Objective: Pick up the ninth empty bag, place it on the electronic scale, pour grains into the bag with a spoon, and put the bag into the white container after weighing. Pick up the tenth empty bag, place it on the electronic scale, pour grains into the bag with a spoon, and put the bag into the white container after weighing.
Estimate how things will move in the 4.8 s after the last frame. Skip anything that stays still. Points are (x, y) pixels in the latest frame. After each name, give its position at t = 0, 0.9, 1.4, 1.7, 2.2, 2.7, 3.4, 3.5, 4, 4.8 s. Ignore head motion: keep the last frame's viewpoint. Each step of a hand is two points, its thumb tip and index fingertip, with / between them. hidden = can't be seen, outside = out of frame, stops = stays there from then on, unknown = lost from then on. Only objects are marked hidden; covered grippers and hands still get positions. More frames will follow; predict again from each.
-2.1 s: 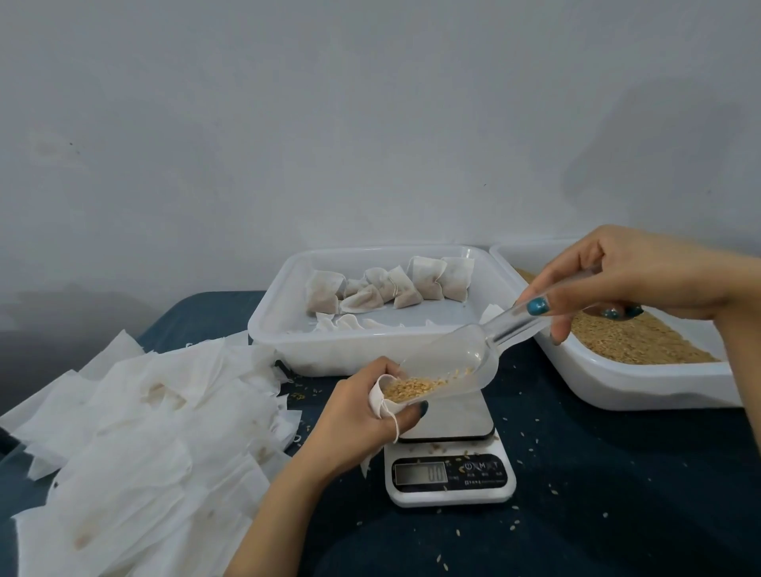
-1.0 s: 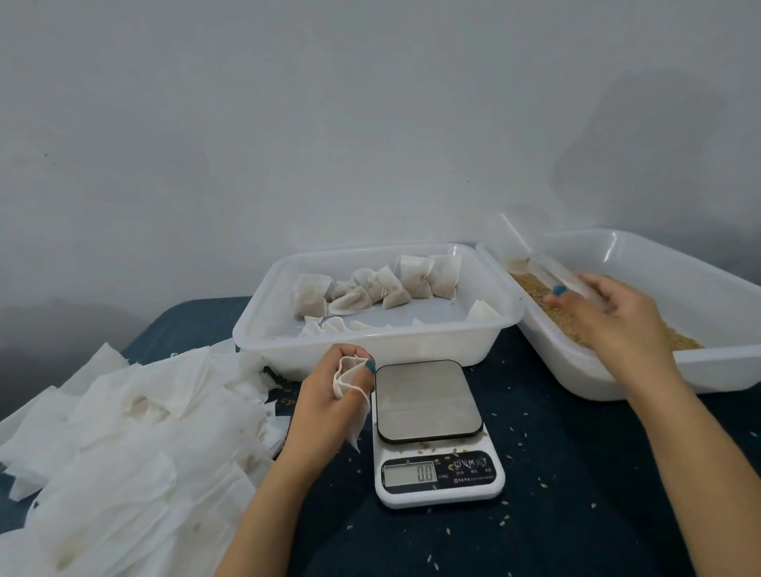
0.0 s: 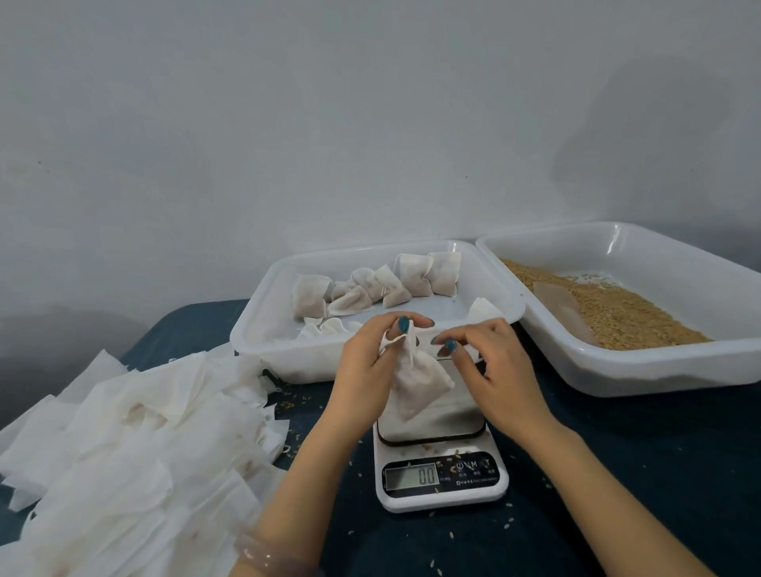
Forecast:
white drawstring bag: (415, 375) (405, 392) (404, 390) (424, 379) (384, 305) hidden hidden hidden hidden hidden
white drawstring bag: hidden hidden hidden hidden hidden hidden hidden (271, 442) (325, 409) (419, 362)
left hand: (395, 344)/(429, 328) (379, 351)/(370, 364) (399, 362)/(390, 362) (425, 351)/(419, 348) (378, 301)/(372, 301) (363, 294)/(358, 309) (273, 433)/(278, 410) (278, 424)/(285, 416) (328, 362)/(325, 367) (410, 370)/(420, 334)
right hand: (451, 345)/(437, 340) (456, 365)/(457, 376) (459, 364)/(460, 376) (456, 366)/(461, 375) (457, 367)/(459, 375) (458, 369)/(459, 374) (458, 372)/(459, 375) (458, 371)/(459, 375) (456, 370)/(457, 374) (437, 366)/(431, 371)

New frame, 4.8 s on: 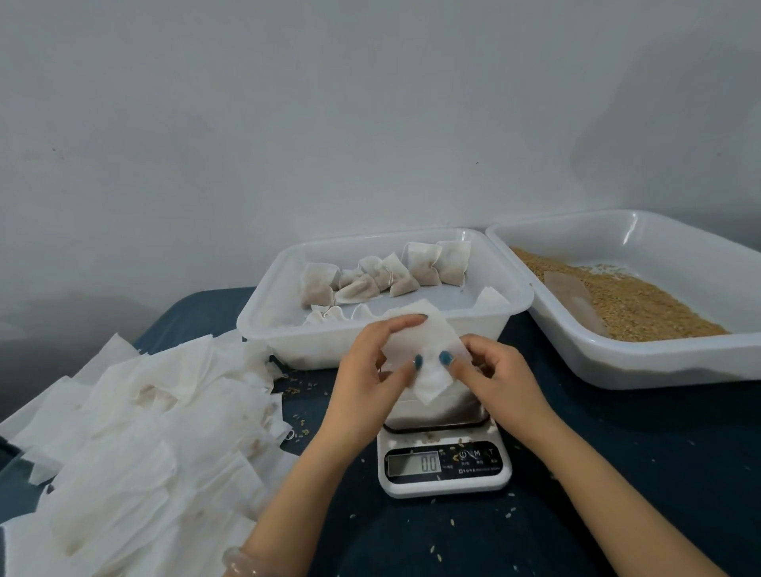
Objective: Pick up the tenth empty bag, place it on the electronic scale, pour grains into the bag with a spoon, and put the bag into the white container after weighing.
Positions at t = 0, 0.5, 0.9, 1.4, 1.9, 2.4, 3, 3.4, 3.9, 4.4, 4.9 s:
white drawstring bag: (423, 350) (400, 333) (409, 337) (418, 353) (409, 354) (410, 354) (405, 353) (408, 385) (400, 380) (403, 371) (402, 369)
left hand: (414, 358)/(424, 322) (413, 353)/(405, 307) (422, 359)/(417, 313) (418, 362)/(416, 342) (410, 359)/(406, 330) (410, 346)/(404, 322) (396, 338)/(398, 320) (439, 411)/(428, 352) (416, 401)/(398, 369) (407, 386)/(392, 373) (409, 382)/(393, 378)
right hand: (442, 355)/(436, 360) (454, 346)/(438, 340) (444, 360)/(441, 347) (450, 350)/(445, 340) (447, 363)/(434, 346) (439, 357)/(440, 358) (428, 380)/(432, 331) (421, 387)/(411, 365) (426, 383)/(416, 371) (460, 345)/(440, 352) (487, 312)/(480, 295)

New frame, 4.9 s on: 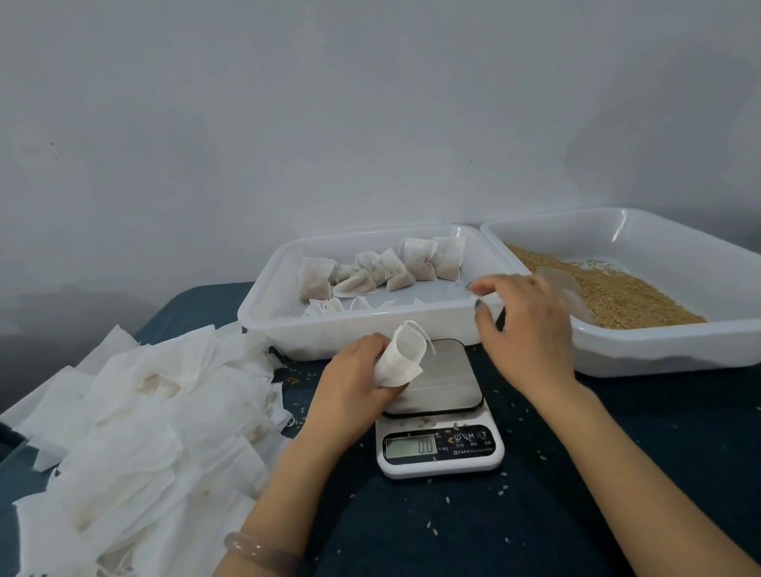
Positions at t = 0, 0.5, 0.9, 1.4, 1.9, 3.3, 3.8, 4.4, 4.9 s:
clear plastic scoop: (571, 294) (566, 290) (572, 273) (567, 288) (566, 279) (450, 300) (437, 313) (436, 310) (446, 299)
white drawstring bag: (400, 357) (401, 358) (401, 361) (403, 362) (402, 362) (360, 343) (376, 360) (383, 368) (379, 362)
left hand: (407, 370)/(391, 366) (405, 372)/(392, 364) (403, 376)/(394, 367) (406, 378)/(397, 369) (403, 379)/(396, 368) (373, 359)/(357, 345) (402, 376)/(386, 352) (406, 386)/(389, 365) (398, 378)/(388, 355)
right hand: (481, 302)/(475, 286) (580, 301)/(586, 311) (585, 292)/(586, 291) (573, 296)/(571, 288) (589, 284)/(589, 279) (528, 257)/(517, 264) (501, 240)/(513, 246) (490, 223)/(499, 222) (515, 218)/(527, 216)

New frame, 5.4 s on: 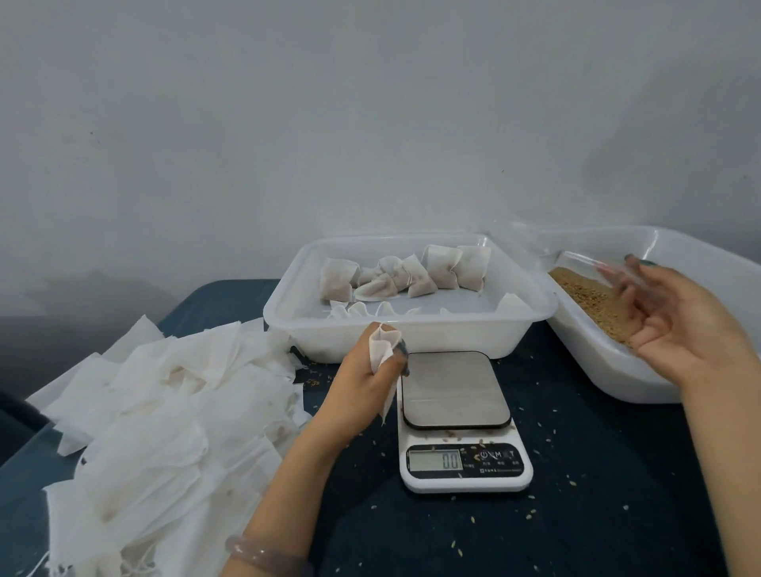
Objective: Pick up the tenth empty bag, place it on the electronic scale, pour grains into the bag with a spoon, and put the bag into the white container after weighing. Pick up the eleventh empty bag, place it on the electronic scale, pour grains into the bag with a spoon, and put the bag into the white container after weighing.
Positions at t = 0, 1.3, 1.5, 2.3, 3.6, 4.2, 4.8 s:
clear plastic scoop: (553, 253) (605, 314) stops
white drawstring bag: (385, 360) (439, 381) (439, 382) (452, 382) hidden hidden hidden
left hand: (401, 349)/(402, 361) (414, 343)/(421, 333) (402, 342)/(409, 336) (419, 364)/(448, 354) (248, 317)/(246, 293) (216, 332)/(225, 305) (351, 308)/(364, 290)
right hand: (635, 263)/(628, 257) (471, 325)/(479, 335) (467, 356)/(487, 373) (483, 358)/(500, 377) (480, 362)/(496, 378) (478, 360)/(495, 378) (459, 357)/(469, 370)

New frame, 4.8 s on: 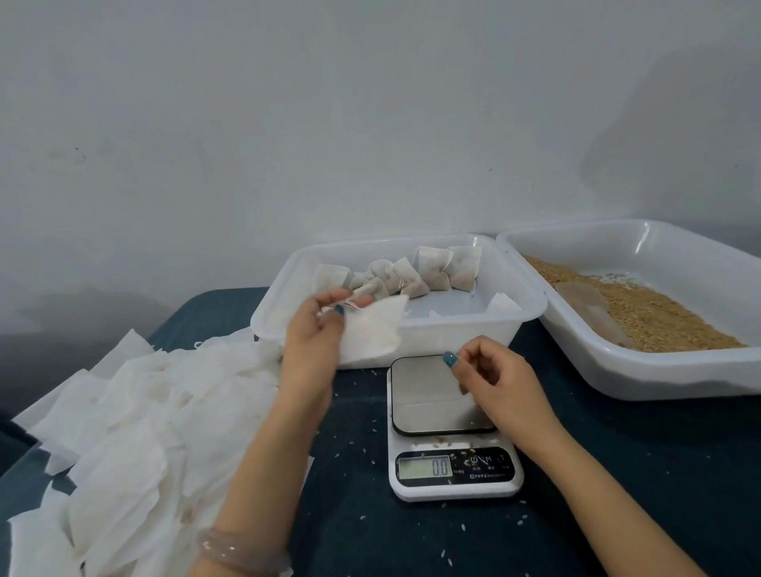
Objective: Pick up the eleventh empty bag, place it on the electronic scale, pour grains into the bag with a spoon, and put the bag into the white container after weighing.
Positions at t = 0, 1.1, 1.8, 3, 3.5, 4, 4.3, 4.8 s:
white drawstring bag: (370, 330) (448, 357) (444, 359) (450, 362) (452, 372) (447, 377) (445, 364) (440, 386)
left hand: (335, 315)/(348, 297) (415, 349)/(408, 331) (397, 345)/(396, 346) (411, 351)/(411, 358) (437, 362)/(437, 361) (425, 361)/(417, 369) (412, 352)/(402, 359) (426, 364)/(427, 356)
right hand: (446, 360)/(456, 374) (471, 342)/(462, 344) (468, 343)/(460, 342) (427, 383)/(457, 315) (442, 400)/(447, 318) (428, 411)/(444, 322) (449, 358)/(466, 347) (448, 354)/(434, 365)

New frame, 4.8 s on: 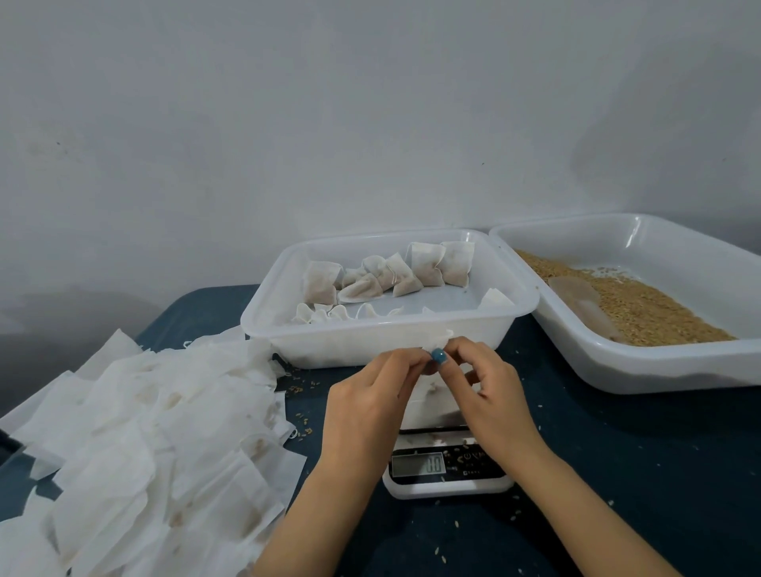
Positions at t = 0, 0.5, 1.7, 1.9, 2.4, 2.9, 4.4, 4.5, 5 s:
clear plastic scoop: (585, 307) (585, 307) (585, 307) (585, 307) (585, 307) (585, 307) (577, 297) (577, 296) (583, 281)
white drawstring bag: (433, 383) (434, 382) (420, 384) (420, 377) (417, 385) (421, 383) (423, 383) (420, 382) (414, 375)
left hand: (419, 361)/(419, 352) (438, 408)/(431, 364) (440, 416)/(434, 345) (421, 405)/(422, 364) (438, 406)/(431, 380) (432, 403)/(420, 381) (429, 407)/(420, 384) (428, 407)/(421, 383) (429, 398)/(418, 372)
right hand: (440, 350)/(427, 362) (447, 367)/(446, 376) (440, 377)/(425, 372) (449, 369)/(440, 367) (421, 382)/(434, 388) (467, 335)/(458, 326) (597, 301)/(587, 308) (596, 297)/(586, 295) (628, 265)/(628, 266)

